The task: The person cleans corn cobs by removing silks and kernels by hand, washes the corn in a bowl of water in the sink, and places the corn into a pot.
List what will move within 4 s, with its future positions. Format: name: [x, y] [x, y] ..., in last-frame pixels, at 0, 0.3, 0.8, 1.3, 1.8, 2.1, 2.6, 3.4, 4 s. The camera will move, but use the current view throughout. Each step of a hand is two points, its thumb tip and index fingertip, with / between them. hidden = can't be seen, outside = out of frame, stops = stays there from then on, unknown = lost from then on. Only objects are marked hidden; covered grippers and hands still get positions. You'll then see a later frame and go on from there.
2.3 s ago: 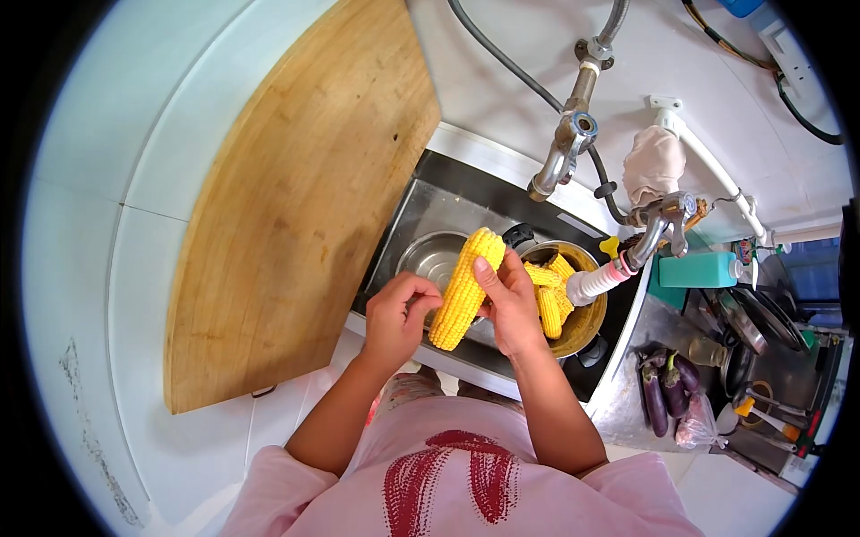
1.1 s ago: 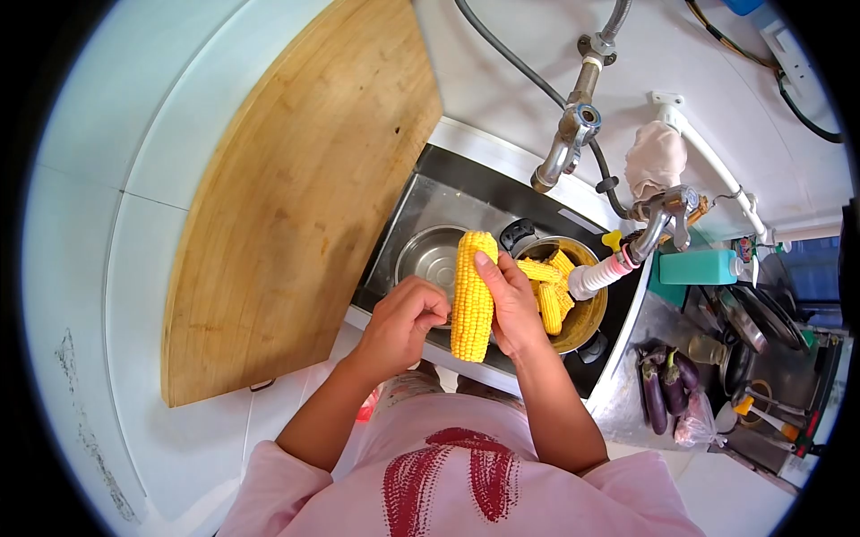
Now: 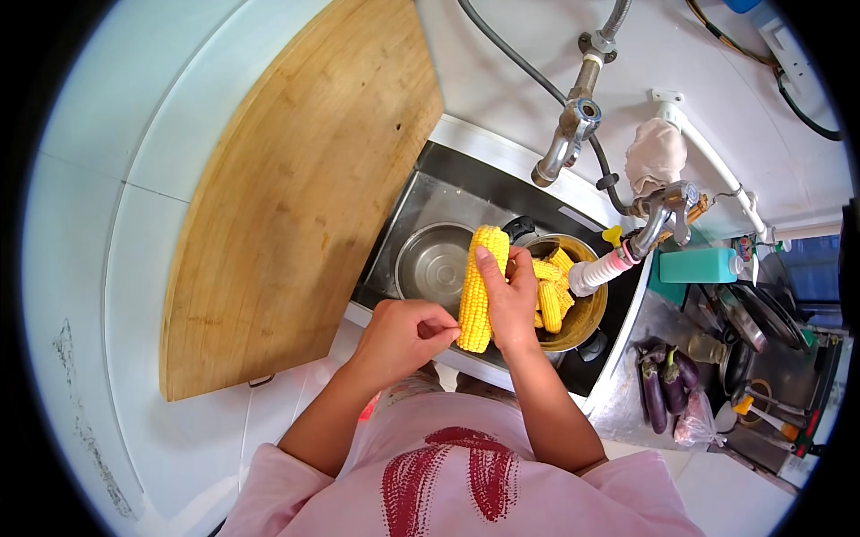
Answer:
left hand: [453, 335]/[450, 327] [455, 334]/[452, 327] [448, 308]/[445, 304] [463, 319]/[469, 307] [463, 316]/[463, 314] [451, 314]/[455, 307] [450, 319]/[462, 316] [437, 305]/[437, 304] [459, 317]/[459, 312]
right hand: [482, 250]/[490, 254] [482, 249]/[491, 250] [497, 247]/[490, 253] [493, 251]/[474, 254] [480, 261]/[466, 263] [484, 262]/[468, 260] [481, 263]/[466, 263] [484, 257]/[478, 250] [488, 254]/[484, 246]

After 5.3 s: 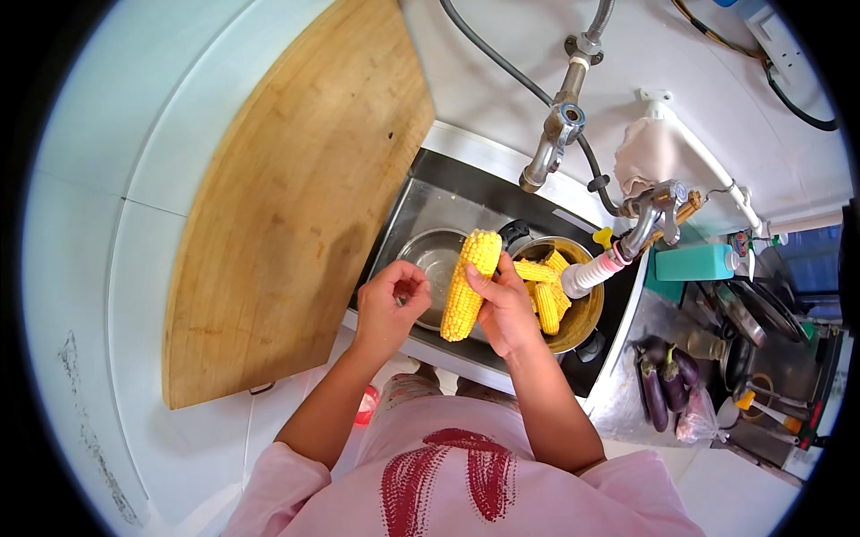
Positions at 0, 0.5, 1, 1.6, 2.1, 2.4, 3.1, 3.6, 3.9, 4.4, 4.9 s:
whole yellow corn cob: [470, 285] [476, 284] [485, 286] [480, 288] [488, 293] [524, 302] [504, 301] [479, 297] [477, 295] [476, 286] [470, 295]
left hand: [423, 288]/[419, 285] [423, 300]/[413, 298] [448, 316]/[448, 308] [439, 314]/[439, 311] [424, 282]/[425, 281] [441, 292]/[444, 279] [473, 278]/[460, 268] [461, 286]/[453, 281] [458, 283]/[451, 278] [451, 274]/[446, 271] [443, 274]/[437, 274]
right hand: [470, 265]/[477, 246] [485, 257]/[483, 253] [488, 264]/[497, 263] [474, 267]/[495, 271] [490, 273]/[492, 266] [527, 288]/[528, 278] [489, 309]/[505, 282] [461, 313]/[487, 276] [459, 315]/[485, 273] [464, 308]/[489, 265] [452, 318]/[469, 267]

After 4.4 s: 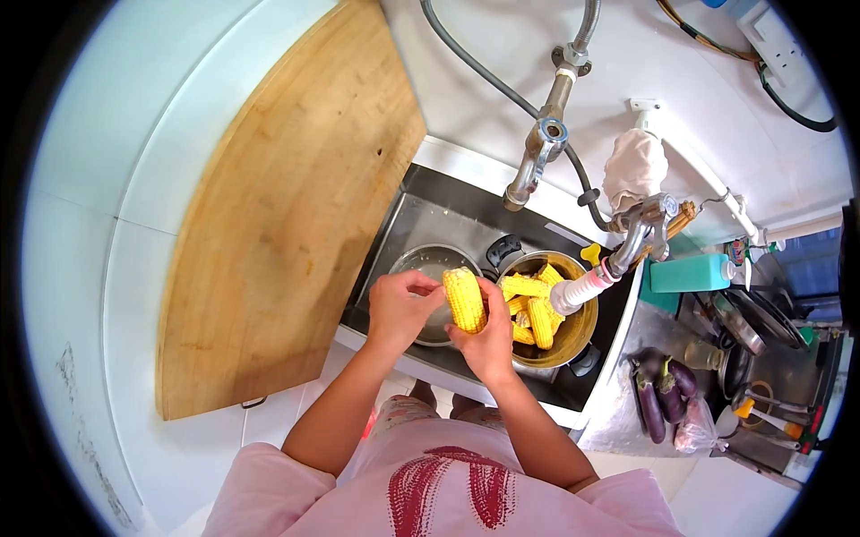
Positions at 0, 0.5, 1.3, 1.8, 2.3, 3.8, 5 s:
whole yellow corn cob: [465, 303] [458, 312] [459, 312] [452, 309] [448, 309] [457, 303] [474, 285]
left hand: [439, 292]/[434, 288] [430, 292]/[425, 292] [429, 294]/[431, 285] [427, 284]/[429, 281] [436, 314]/[439, 297] [442, 313]/[443, 306] [450, 329]/[446, 321]
right hand: [453, 325]/[477, 283] [440, 336]/[457, 285] [442, 329]/[456, 281] [427, 328]/[452, 277] [431, 327]/[453, 265] [482, 281]/[467, 262] [474, 276]/[480, 253]

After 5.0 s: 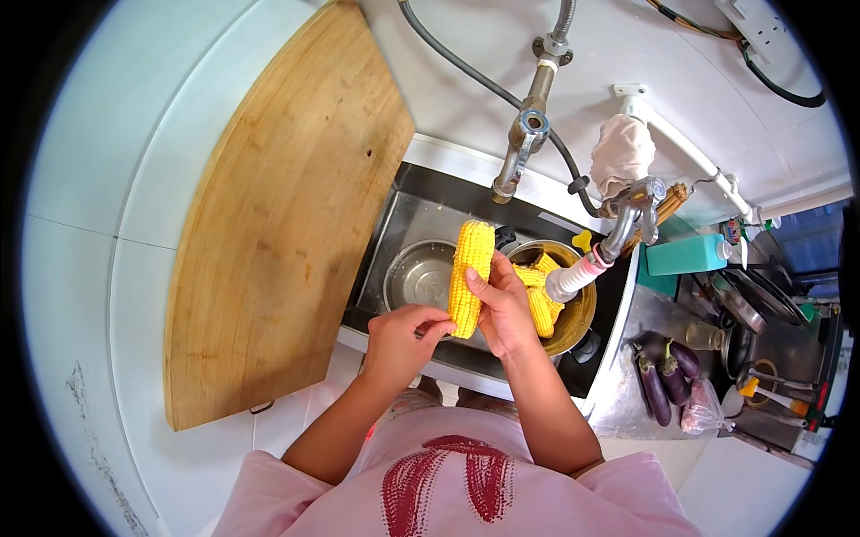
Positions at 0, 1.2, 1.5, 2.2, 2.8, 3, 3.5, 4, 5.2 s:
whole yellow corn cob: [469, 278] [471, 271] [482, 267] [478, 205] [470, 222] [485, 228] [474, 246] [461, 265] [447, 267]
chrome faucet lever: [524, 149] [524, 149] [524, 149] [524, 149] [524, 149] [524, 149] [544, 164] [525, 154] [525, 154]
left hand: [448, 323]/[444, 315] [520, 144]/[517, 135] [577, 130]/[568, 119] [492, 231]/[474, 185] [487, 247]/[481, 213] [456, 254]/[457, 211] [554, 184]/[555, 155] [430, 305]/[422, 268] [411, 315]/[406, 308]
right hand: [468, 270]/[473, 247] [495, 232]/[475, 228] [486, 227]/[483, 207] [456, 207]/[465, 186] [449, 230]/[474, 195] [466, 225]/[493, 198] [460, 248]/[483, 213] [462, 250]/[479, 232] [440, 272]/[445, 230]

